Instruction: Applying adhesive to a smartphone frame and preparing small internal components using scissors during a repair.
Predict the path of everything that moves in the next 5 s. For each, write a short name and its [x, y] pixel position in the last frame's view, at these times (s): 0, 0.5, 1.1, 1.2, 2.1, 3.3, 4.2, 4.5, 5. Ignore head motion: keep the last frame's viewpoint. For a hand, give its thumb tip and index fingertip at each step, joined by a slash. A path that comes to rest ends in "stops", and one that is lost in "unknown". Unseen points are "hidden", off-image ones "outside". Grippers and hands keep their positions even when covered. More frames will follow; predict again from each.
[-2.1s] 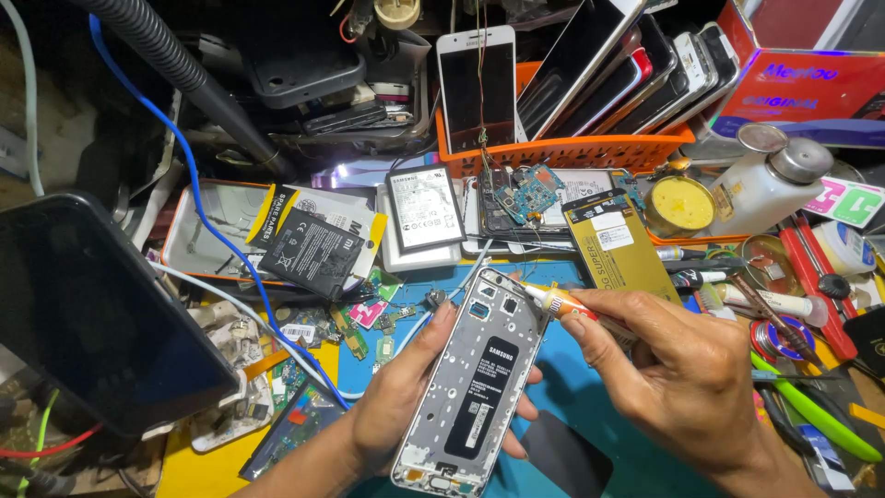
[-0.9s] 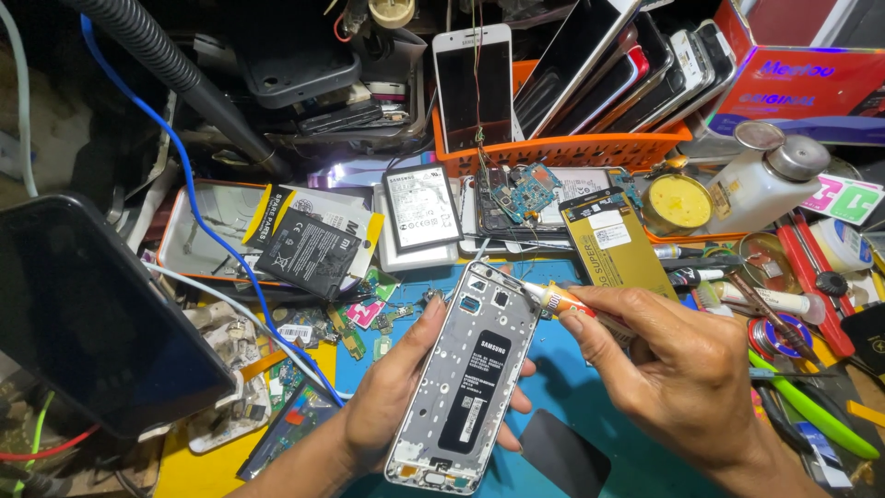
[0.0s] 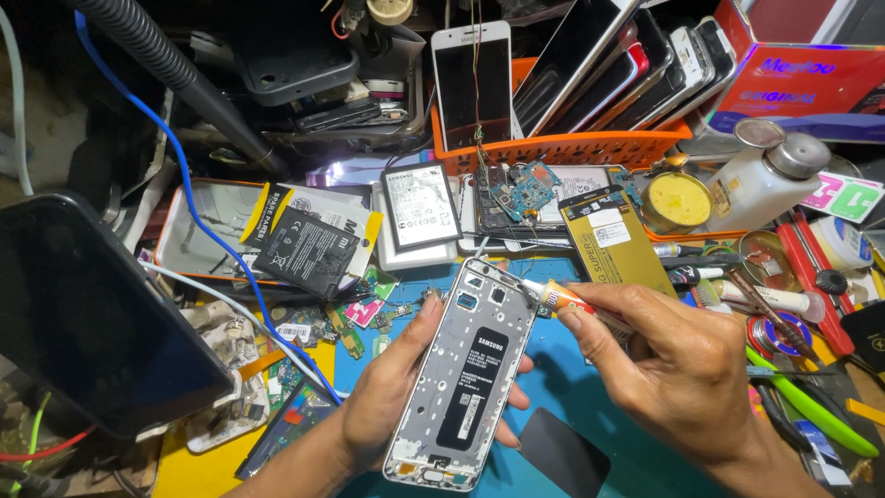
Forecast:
silver Samsung phone frame: [463, 373] [462, 373] [461, 371] [460, 371] [457, 367] [471, 369] [491, 382] stops
white and orange glue tube: [577, 304] [588, 303] [582, 304] [582, 304] [584, 304] [577, 315] [556, 315] stops
left hand: [430, 296]/[527, 360] [430, 294]/[527, 346] [426, 294]/[524, 344] [426, 294]/[523, 339] [423, 291]/[520, 335] [434, 295]/[532, 333] [464, 315]/[547, 341] stops
right hand: [567, 311]/[568, 295] [574, 306]/[576, 289] [572, 310]/[572, 294] [572, 311]/[572, 295] [575, 309]/[576, 298] [566, 322]/[565, 299] [540, 322]/[544, 300] [543, 322]/[545, 297] [541, 327]/[543, 304]

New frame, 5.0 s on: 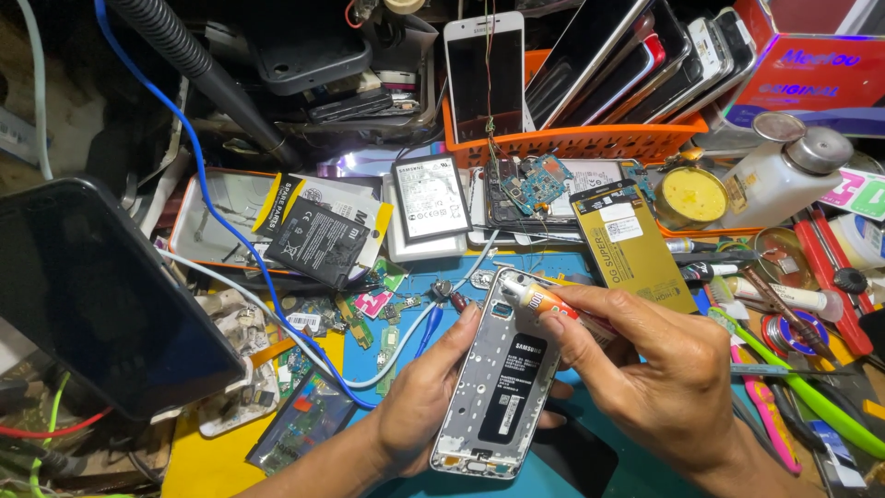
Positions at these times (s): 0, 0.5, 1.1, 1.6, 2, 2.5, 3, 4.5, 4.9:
white and orange glue tube: [563, 310] [562, 312] [560, 314] [558, 316] [554, 319] [552, 321] [548, 326] [539, 335] [534, 340]
left hand: [474, 308]/[557, 328] [473, 307]/[556, 326] [471, 307]/[555, 328] [474, 306]/[556, 331] [476, 304]/[549, 310] [471, 302]/[555, 330] [471, 301]/[546, 307] [466, 298]/[556, 322] [464, 298]/[544, 305]
right hand: [551, 319]/[553, 296] [551, 319]/[552, 297] [549, 321]/[551, 298] [545, 324]/[546, 302] [541, 328]/[546, 309] [541, 330]/[542, 307] [537, 335]/[539, 312] [532, 342]/[530, 322] [528, 348]/[527, 327]

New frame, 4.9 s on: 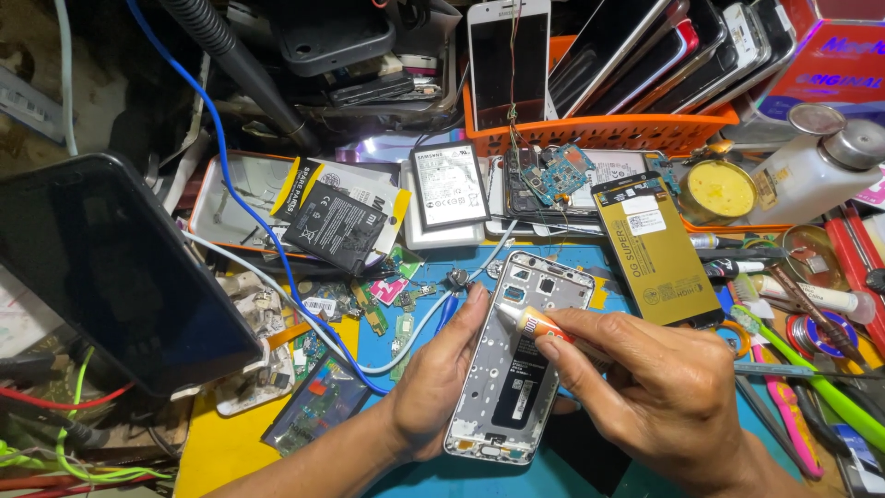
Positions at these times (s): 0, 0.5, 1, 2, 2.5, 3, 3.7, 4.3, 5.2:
silver Samsung phone frame: [516, 360] [514, 357] [513, 354] [511, 350] [511, 347] [510, 343] [510, 341] [507, 337] [505, 334]
white and orange glue tube: [555, 333] [547, 340] [539, 348] [535, 352] [529, 358] [526, 360] [521, 369] [515, 373] [508, 386]
left hand: [483, 289]/[563, 299] [476, 284]/[554, 288] [467, 277]/[546, 281] [459, 273]/[549, 280] [457, 271]/[547, 282] [456, 268]/[556, 290] [452, 264]/[558, 294] [448, 260]/[555, 292] [442, 262]/[552, 288]
right hand: [548, 341]/[547, 321] [539, 351]/[542, 328] [533, 360]/[533, 336] [529, 367]/[529, 340] [524, 372]/[522, 344] [522, 374]/[519, 346] [517, 385]/[512, 356] [513, 389]/[510, 364] [509, 398]/[507, 374]

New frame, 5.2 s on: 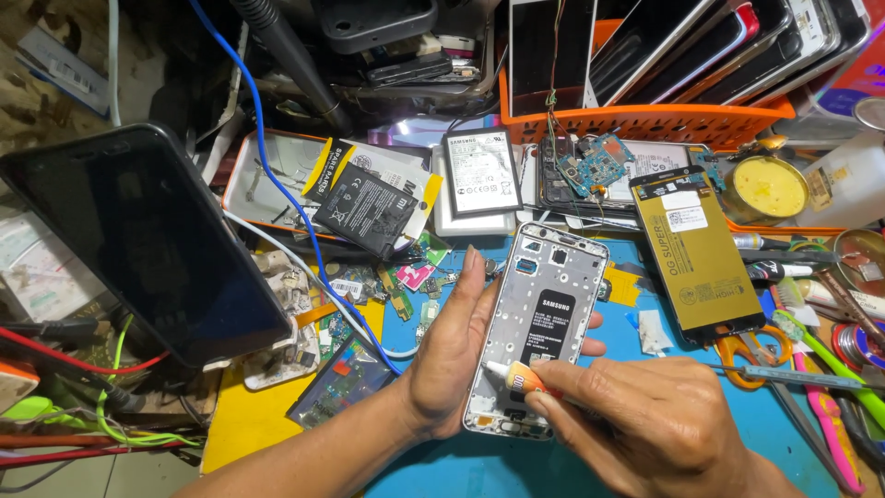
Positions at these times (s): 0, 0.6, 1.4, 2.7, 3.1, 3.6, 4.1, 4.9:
silver Samsung phone frame: [535, 332] [533, 330] [532, 329] [541, 343] [545, 364] stops
white and orange glue tube: [538, 386] [532, 397] [526, 411] [670, 365] [662, 374] [641, 353] [632, 358] [603, 391]
left hand: [473, 254]/[585, 287] [469, 252]/[586, 290] [466, 252]/[580, 283] [503, 276]/[580, 285] [528, 295]/[605, 329] [532, 297]/[617, 340] [532, 295]/[615, 338] [535, 290]/[601, 314]
right hand: [538, 398]/[537, 373] [531, 409]/[531, 381] [525, 419]/[526, 388] [608, 348]/[598, 314] [604, 341]/[602, 328] [595, 339]/[611, 320] [588, 339]/[597, 326] [565, 369]/[562, 362]

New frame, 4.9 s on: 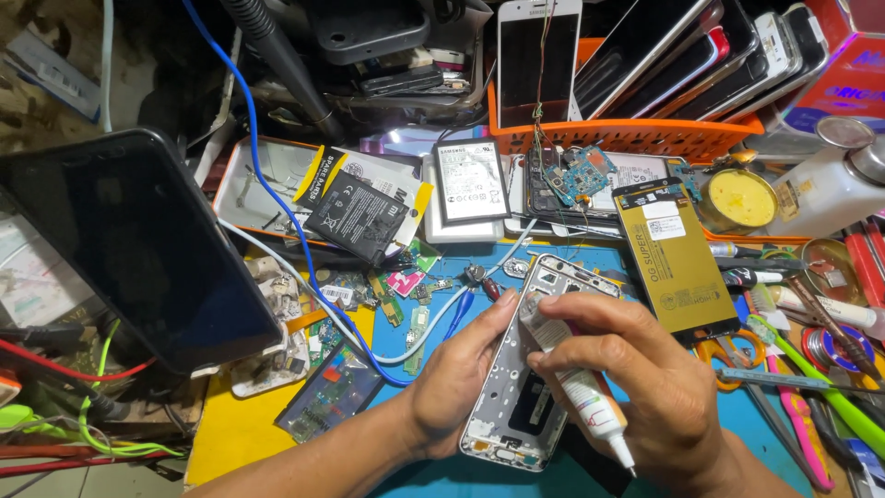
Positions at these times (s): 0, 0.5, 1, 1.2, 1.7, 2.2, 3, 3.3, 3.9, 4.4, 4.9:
silver Samsung phone frame: [531, 364] [529, 353] [532, 373] [534, 359] [462, 274] [475, 285] [481, 290] [479, 289] stops
white and orange glue tube: [582, 389] [595, 438] [591, 389] [566, 448] [543, 412] [509, 403] [504, 416] stops
left hand: [518, 293]/[582, 316] [494, 281]/[565, 298] [490, 274]/[596, 304] [467, 262]/[584, 303] [399, 217]/[511, 233] [414, 234]/[517, 236] [418, 241]/[524, 244] stops
right hand: [546, 368]/[543, 361] [546, 439]/[539, 410] [587, 324]/[527, 293] [544, 392]/[485, 354] [543, 420]/[533, 391] [511, 419]/[502, 385] [503, 429]/[498, 401] [499, 431]/[494, 403] [502, 430]/[496, 402] [501, 427]/[499, 403] [505, 423]/[503, 403]

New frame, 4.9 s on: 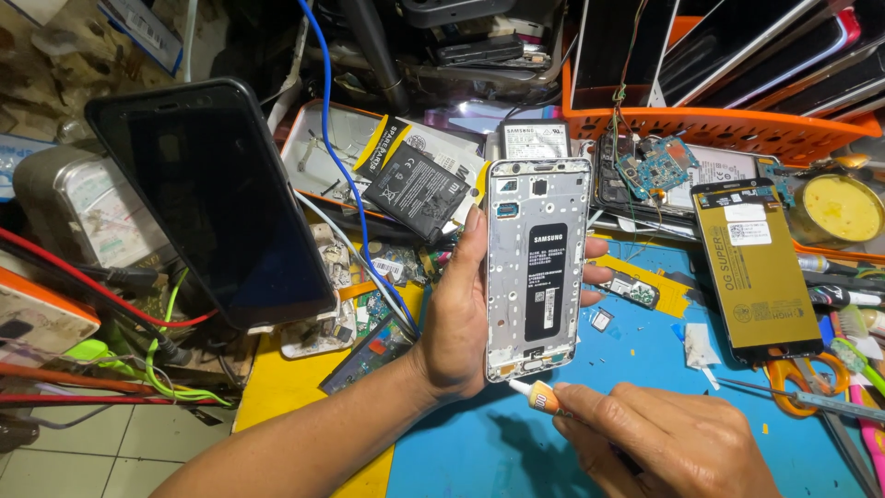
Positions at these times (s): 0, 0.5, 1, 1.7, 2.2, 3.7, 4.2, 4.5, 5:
silver Samsung phone frame: [535, 268] [535, 267] [530, 264] [532, 265] [531, 265] [521, 257] [523, 258] [524, 259] [563, 314]
white and orange glue tube: [560, 408] [568, 405] [579, 405] [583, 405] [588, 403] [640, 399] [643, 392] [646, 391] [726, 293]
left hand: [476, 212]/[587, 227] [473, 209]/[586, 225] [467, 207]/[582, 221] [468, 207]/[586, 225] [470, 207]/[582, 219] [457, 201]/[574, 214] [459, 203]/[576, 212] [461, 203]/[580, 221] [522, 250]/[618, 283]
right hand: [554, 412]/[555, 390] [562, 409]/[565, 392] [564, 407]/[574, 394] [565, 407]/[577, 394] [570, 403]/[584, 394] [607, 403]/[610, 378] [616, 389]/[620, 371] [614, 383]/[620, 366] [717, 298]/[735, 268]

